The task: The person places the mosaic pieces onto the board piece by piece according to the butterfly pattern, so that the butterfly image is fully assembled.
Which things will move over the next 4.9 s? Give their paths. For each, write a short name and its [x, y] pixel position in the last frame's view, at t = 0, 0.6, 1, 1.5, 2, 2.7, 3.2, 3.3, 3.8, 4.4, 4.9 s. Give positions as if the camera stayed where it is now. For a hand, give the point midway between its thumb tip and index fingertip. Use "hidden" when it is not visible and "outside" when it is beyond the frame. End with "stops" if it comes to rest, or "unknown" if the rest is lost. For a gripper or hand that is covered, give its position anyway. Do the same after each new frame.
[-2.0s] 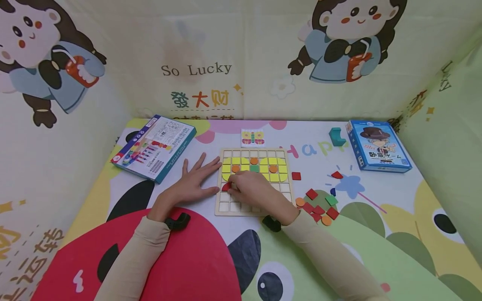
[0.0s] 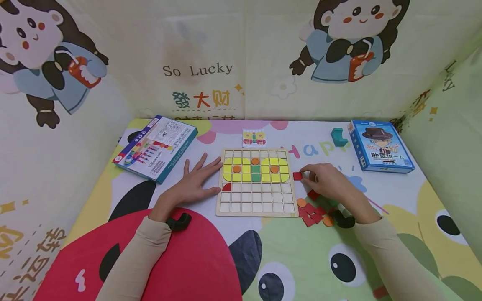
red square tile: [297, 176] [300, 177] [299, 175] [265, 182] [237, 186] stops
right hand: [302, 179] [304, 181] [302, 181] [269, 187] [241, 192] [238, 192] [232, 191] [232, 192] [262, 189] [315, 196] [317, 199]

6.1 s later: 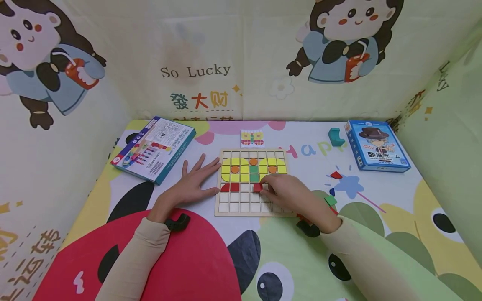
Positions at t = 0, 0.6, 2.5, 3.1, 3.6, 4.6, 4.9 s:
red square tile: [258, 187] [245, 187] stops
green square tile: [331, 200] [331, 200] [331, 200] [329, 200] [320, 192] [256, 187] [255, 187]
right hand: [260, 193] [247, 193] [336, 203] [335, 204] [324, 198] [258, 191] [256, 192]

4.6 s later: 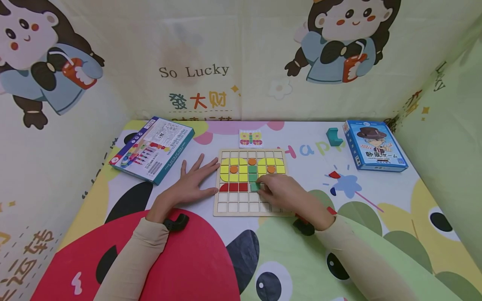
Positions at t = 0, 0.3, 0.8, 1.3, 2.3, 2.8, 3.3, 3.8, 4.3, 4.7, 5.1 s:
red square tile: [306, 208] [306, 208] [306, 208] [306, 208] [305, 207] [305, 203] [307, 198] [294, 192] [265, 187] stops
right hand: [257, 191] [254, 192] [260, 190] [297, 185] [308, 213] [307, 208] [310, 203] [297, 198] [267, 193] [264, 192] [280, 185]

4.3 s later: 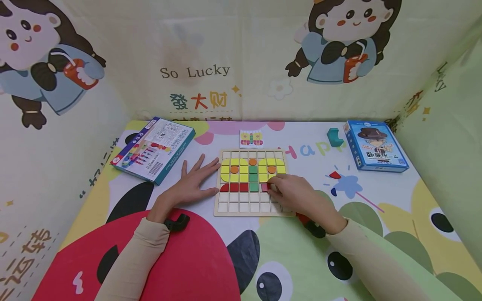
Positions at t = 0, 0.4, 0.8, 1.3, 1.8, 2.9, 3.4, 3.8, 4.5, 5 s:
red square tile: [331, 213] [331, 213] [331, 213] [331, 213] [331, 212] [308, 194] [279, 187] [274, 187] stops
right hand: [268, 193] [265, 192] [280, 186] [322, 205] [335, 221] [311, 199] [282, 193] [276, 192] [283, 189] [331, 178]

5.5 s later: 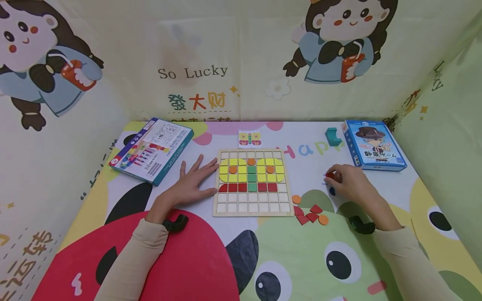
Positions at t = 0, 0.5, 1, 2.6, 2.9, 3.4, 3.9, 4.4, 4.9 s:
red quarter-circle tile: [331, 176] [329, 176] [329, 175] [283, 187] stops
right hand: [327, 180] [331, 179] [330, 179] [282, 192] [283, 193] [301, 194] [317, 212] stops

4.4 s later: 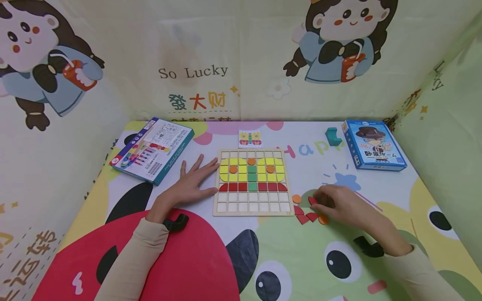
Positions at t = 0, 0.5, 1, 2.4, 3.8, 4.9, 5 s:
red quarter-circle tile: [313, 201] [313, 201] [284, 196] [223, 196] stops
orange round tile: [297, 199] [297, 199] [297, 199] [297, 199] [296, 198] [243, 197] [237, 197]
right hand: [314, 207] [316, 209] [286, 203] [223, 200] [297, 203] [242, 202] [237, 202]

